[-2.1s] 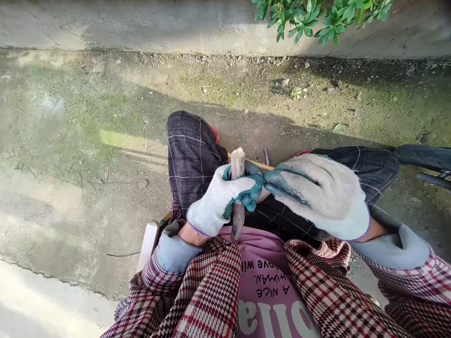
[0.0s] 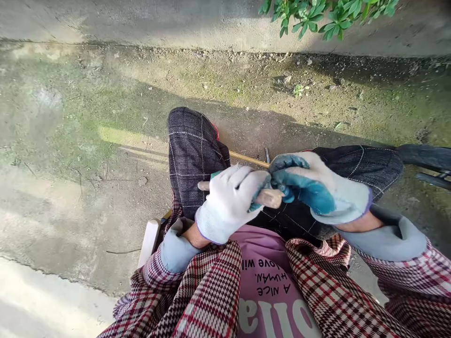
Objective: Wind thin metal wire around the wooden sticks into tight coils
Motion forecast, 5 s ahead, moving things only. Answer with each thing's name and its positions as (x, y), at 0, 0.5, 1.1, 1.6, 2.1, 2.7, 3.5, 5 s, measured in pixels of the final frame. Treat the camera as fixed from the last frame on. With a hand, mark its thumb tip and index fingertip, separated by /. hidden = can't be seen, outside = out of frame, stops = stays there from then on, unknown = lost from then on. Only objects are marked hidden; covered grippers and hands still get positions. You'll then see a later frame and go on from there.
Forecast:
wooden stick with wire coil: (241, 192) (238, 186) (239, 191) (238, 187) (242, 191) (239, 187) (246, 174) (227, 179)
thin metal wire: hidden hidden hidden hidden hidden hidden (271, 171) (260, 172)
left hand: (267, 194)/(267, 183) (264, 178)/(257, 178) (263, 182)/(257, 178) (268, 184)/(257, 181) (268, 188)/(266, 181) (271, 178)/(258, 179) (265, 177)/(259, 175) (256, 182)/(252, 174)
right hand: (271, 175)/(279, 187) (278, 180)/(271, 174) (277, 185)/(266, 183) (277, 187)/(268, 180) (274, 178)/(279, 186) (279, 182)/(269, 176) (274, 170)/(278, 179) (259, 176)/(251, 169)

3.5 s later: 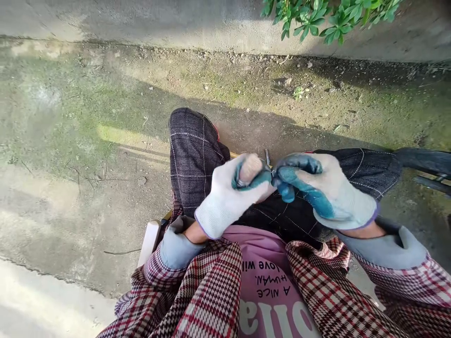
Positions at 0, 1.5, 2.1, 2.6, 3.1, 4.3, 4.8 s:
wooden stick with wire coil: (247, 176) (228, 180) (231, 185) (226, 187) (237, 183) (243, 189) (250, 198)
thin metal wire: (272, 172) (261, 173) (263, 172) (264, 170) (277, 176) hidden hidden
left hand: (266, 179)/(260, 176) (257, 183)/(253, 175) (256, 178)/(249, 171) (252, 181)/(251, 171) (263, 193)/(268, 182) (263, 194)/(261, 186) (261, 197)/(266, 190)
right hand: (275, 172)/(279, 180) (260, 178)/(252, 170) (252, 194)/(251, 190) (283, 174)/(275, 173) (294, 182)/(286, 180) (271, 193)/(263, 189) (274, 195)/(268, 187)

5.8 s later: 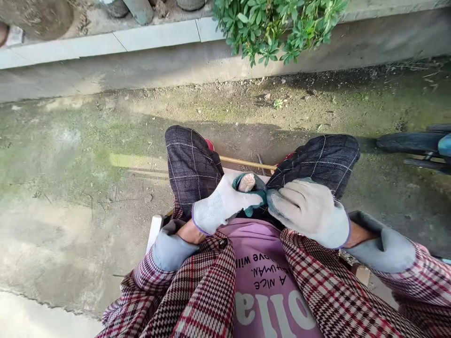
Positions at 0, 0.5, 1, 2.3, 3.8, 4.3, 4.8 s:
wooden stick with wire coil: (244, 187) (231, 203) (240, 196) hidden (235, 178) stops
left hand: (263, 201)/(261, 197) (257, 205)/(262, 201) (250, 197)/(253, 194) unknown
right hand: (274, 197)/(269, 201) (275, 204)/(264, 199) (262, 196)/(262, 204) (260, 180)/(255, 175) (254, 181)/(254, 183) (257, 183)/(254, 186) (261, 183)/(257, 186)

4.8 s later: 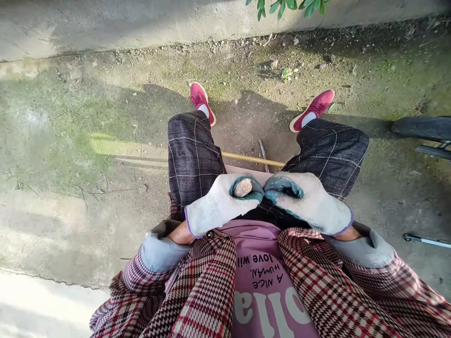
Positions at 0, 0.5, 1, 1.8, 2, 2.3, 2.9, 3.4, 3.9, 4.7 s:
wooden stick with wire coil: (241, 189) (243, 189) (244, 192) (243, 180) (237, 185) (222, 174) (222, 152) (212, 147) (232, 125) (255, 140)
thin metal wire: hidden hidden hidden (262, 171) (264, 168) (252, 161) (256, 148) (247, 146) hidden hidden
left hand: (257, 198)/(259, 198) (255, 196)/(254, 194) (257, 198)/(254, 201) (254, 189)/(252, 178) (249, 190)/(246, 177) (234, 169)/(236, 155) (237, 144)/(236, 128) (228, 142)/(228, 124) (251, 128)/(240, 115) (265, 145)/(258, 140)
right hand: (270, 195)/(265, 197) (267, 193)/(265, 194) (262, 200)/(267, 209) (274, 173)/(271, 174) (280, 165)/(276, 168) (276, 169)/(272, 172) (286, 172)/(280, 175) (277, 173)/(269, 173) (241, 159)/(242, 148) (276, 161)/(270, 147)

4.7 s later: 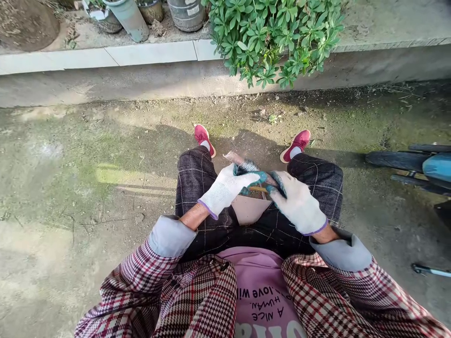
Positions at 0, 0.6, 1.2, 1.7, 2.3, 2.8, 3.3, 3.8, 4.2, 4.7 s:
wooden stick with wire coil: (252, 171) (268, 162) (270, 175) (275, 187) (285, 170) (281, 171) (285, 170) (267, 181) (278, 175) (280, 173)
thin metal wire: hidden (257, 167) (262, 180) (261, 188) (266, 174) (264, 177) (264, 168) (256, 181) (261, 176) (261, 176)
left hand: (261, 175)/(255, 171) (261, 179)/(261, 182) (260, 194)/(258, 197) (250, 188)/(246, 187) (251, 179)/(254, 188) (253, 185)/(253, 184) (247, 168)/(256, 175) (252, 183)/(248, 180) (248, 172)/(253, 171) (250, 180)/(244, 179)
right hand: (271, 189)/(265, 177) (279, 182)/(278, 175) (277, 184)/(278, 198) (285, 194)/(278, 205) (290, 181)/(279, 193) (287, 182)/(276, 192) (290, 181)/(276, 192) (276, 191)/(265, 202) (285, 186)/(274, 197) (287, 184)/(274, 194)

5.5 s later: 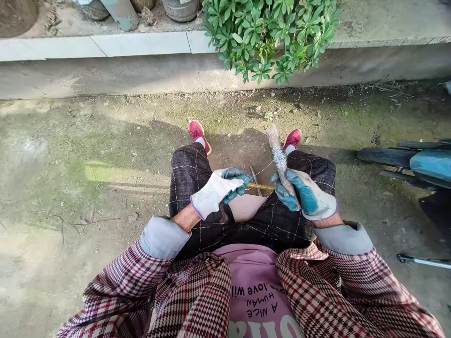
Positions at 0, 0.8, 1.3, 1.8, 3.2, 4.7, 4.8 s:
wooden stick with wire coil: (280, 161) (279, 165) (263, 199) (253, 190) hidden (247, 213) (249, 203)
thin metal wire: (263, 170) (262, 171) (256, 182) (251, 190) (269, 177) (246, 206) (247, 200)
right hand: (285, 170)/(283, 187) (283, 173)/(274, 183) (278, 205)/(270, 219) (264, 195)/(268, 196) unknown

